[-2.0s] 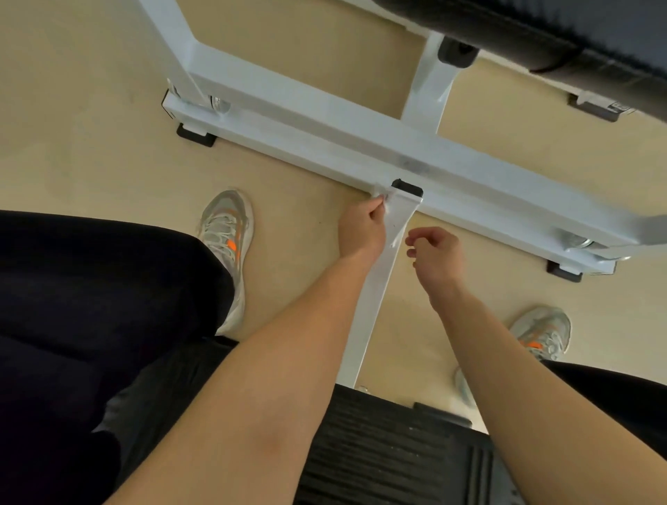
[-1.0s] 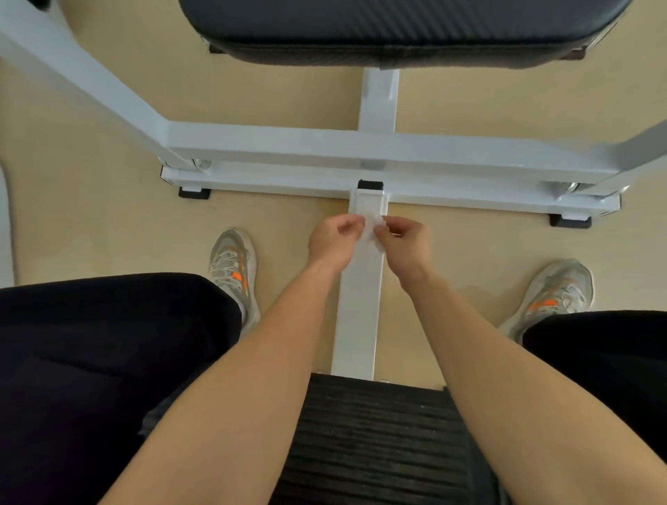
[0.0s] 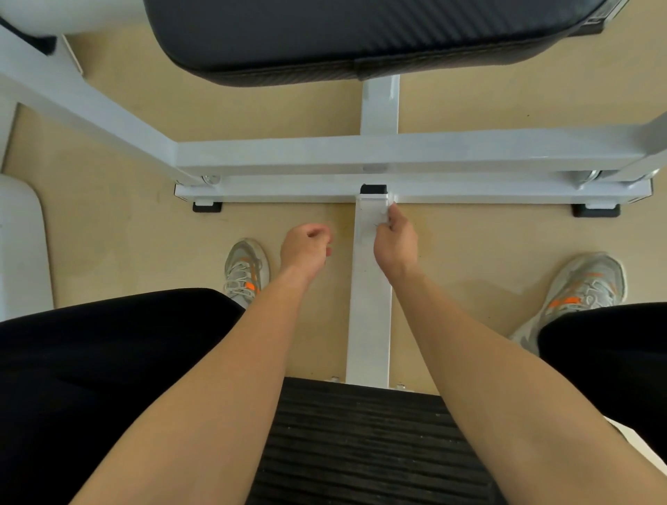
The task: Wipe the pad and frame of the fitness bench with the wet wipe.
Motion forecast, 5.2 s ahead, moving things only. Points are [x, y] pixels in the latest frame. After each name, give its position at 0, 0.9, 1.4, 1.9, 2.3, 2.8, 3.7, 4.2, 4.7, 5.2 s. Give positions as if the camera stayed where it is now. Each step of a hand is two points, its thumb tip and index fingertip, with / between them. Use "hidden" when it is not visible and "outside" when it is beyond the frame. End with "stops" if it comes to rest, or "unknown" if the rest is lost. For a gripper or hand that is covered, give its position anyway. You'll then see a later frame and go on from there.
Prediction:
white wet wipe: [393, 201] [296, 213] [189, 176] [195, 174] [206, 174] [291, 174] [353, 175] [232, 200] [230, 183] [226, 179]
left hand: [322, 231]/[332, 231] [292, 215]/[290, 214] [190, 183]/[179, 180] [189, 175]/[190, 172] [203, 175]/[194, 172] [288, 171]/[279, 170] [344, 175]/[341, 174] [223, 205]/[226, 196] [256, 208]/[232, 187] [246, 208]/[232, 181]
right hand: [389, 233]/[375, 216] [302, 208]/[293, 200] [253, 189]/[245, 186] [274, 192]/[262, 193] [290, 193]/[279, 195] [367, 190]/[351, 190] [381, 191]/[365, 188] [307, 226]/[296, 227] [318, 225]/[308, 227] [326, 235]/[319, 237]

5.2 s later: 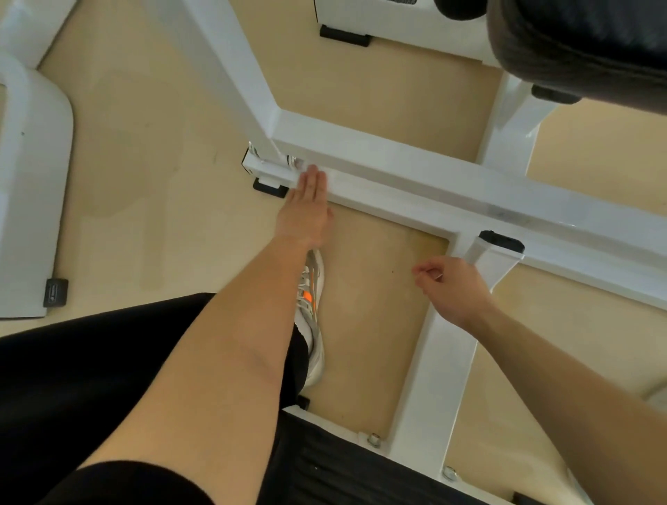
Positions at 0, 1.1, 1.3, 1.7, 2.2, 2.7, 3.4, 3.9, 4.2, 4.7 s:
white wet wipe: [314, 166] [365, 184] [315, 168] [435, 204] [448, 254] [536, 316] [529, 236] [594, 256] [553, 243] [647, 270]
left hand: [325, 205]/[318, 171] [361, 221]/[378, 183] [317, 207]/[322, 166] [421, 239]/[442, 204] [440, 252]/[446, 250] [523, 304]/[538, 307] [434, 271]/[426, 263] [447, 270]/[439, 264] [463, 280]/[459, 275] [553, 312]/[550, 307]
right hand: [424, 273]/[411, 270] [433, 279]/[419, 276] [433, 278]/[417, 274] [485, 308]/[465, 304] [530, 328]/[506, 320] [547, 310]/[536, 303] [532, 287]/[523, 239] [575, 312]/[580, 262] [546, 295]/[539, 245] [620, 317]/[632, 268]

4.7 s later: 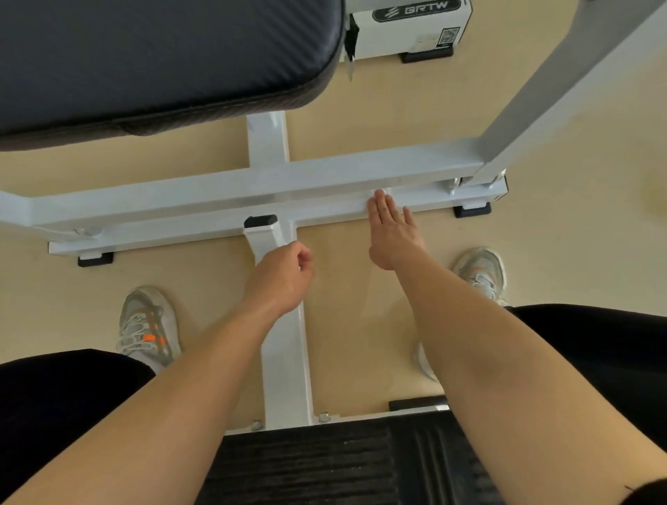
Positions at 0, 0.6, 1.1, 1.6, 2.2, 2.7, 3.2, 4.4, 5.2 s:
white wet wipe: [384, 192] [402, 188] [466, 193] [470, 190] [468, 194] [368, 271] [303, 288] [291, 309] [299, 290]
left hand: [306, 259]/[310, 255] [333, 259]/[335, 256] [366, 247]/[368, 245] [365, 248]/[365, 245] [350, 248]/[350, 246] [296, 275]/[297, 272] [247, 316]/[251, 312] [266, 309]/[269, 304] [279, 330]/[285, 295]
right hand: [386, 234]/[377, 195] [403, 235]/[397, 193] [451, 238]/[459, 198] [451, 232]/[460, 189] [459, 225]/[450, 198] [372, 247]/[361, 243] [309, 298]/[303, 285] [319, 305]/[309, 299] [297, 318]/[299, 298]

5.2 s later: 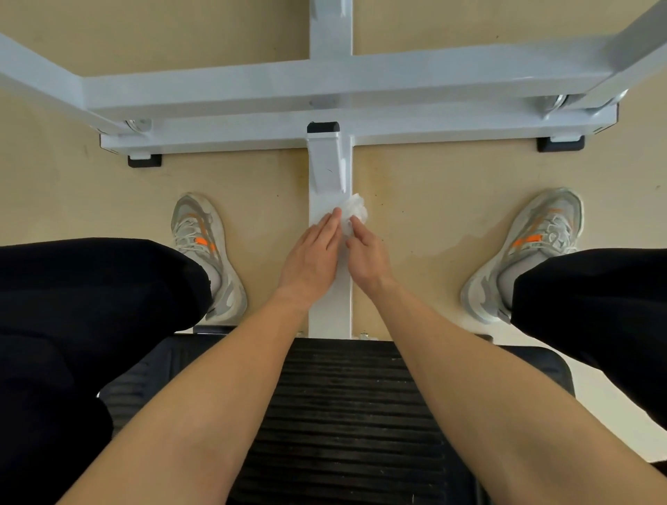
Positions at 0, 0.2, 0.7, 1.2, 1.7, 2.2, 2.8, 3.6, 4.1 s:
white wet wipe: [353, 211] [350, 205] [352, 220] [353, 221] [342, 279] [315, 238] [312, 199] [310, 227] [310, 214]
left hand: [328, 250]/[337, 215] [331, 249]/[341, 213] [324, 251]/[342, 218] [327, 257]/[346, 224] [322, 304]/[338, 281] [328, 277]/[314, 243] [307, 217]/[305, 202] [307, 238]/[313, 235] [307, 231]/[310, 224]
right hand: [350, 240]/[350, 221] [359, 235]/[353, 226] [354, 251]/[354, 236] [351, 252]/[354, 234] [352, 292]/[356, 306] [338, 259]/[323, 229] [324, 243]/[320, 205] [327, 267]/[310, 231] [328, 254]/[309, 219]

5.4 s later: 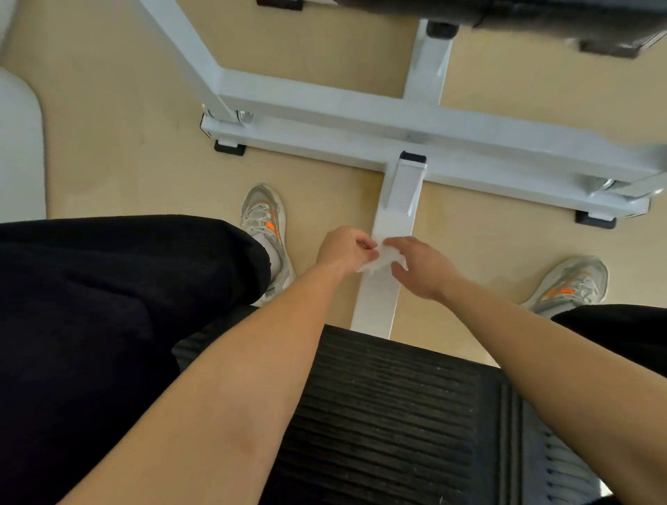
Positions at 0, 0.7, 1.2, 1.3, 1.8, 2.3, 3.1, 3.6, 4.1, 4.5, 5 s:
white wet wipe: [384, 259] [657, 194] hidden hidden hidden hidden hidden hidden hidden hidden hidden
left hand: [378, 255]/[376, 247] [499, 208]/[492, 210] unknown
right hand: [394, 262]/[383, 239] outside/[636, 170] unknown

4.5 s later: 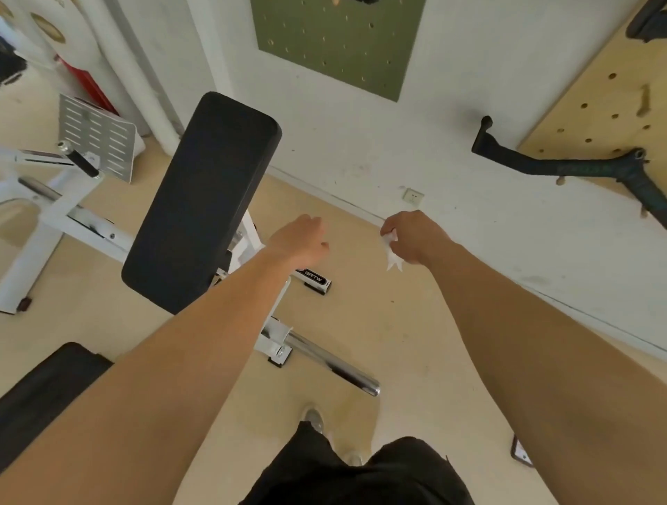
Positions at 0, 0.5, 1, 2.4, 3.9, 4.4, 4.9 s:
white wet wipe: [392, 251] [378, 227] [372, 235] [301, 269] [297, 267] stops
left hand: [323, 240]/[318, 230] [341, 247]/[329, 243] [357, 250]/[342, 250] [294, 276]/[293, 273] [287, 275]/[287, 272] [295, 272]/[287, 277] [293, 271]/[297, 272]
right hand: [403, 237]/[382, 233] [383, 214]/[370, 215] [373, 223]/[369, 229] [299, 262]/[299, 260] [290, 260]/[292, 260] [294, 258]/[293, 254] [295, 264]/[297, 258]

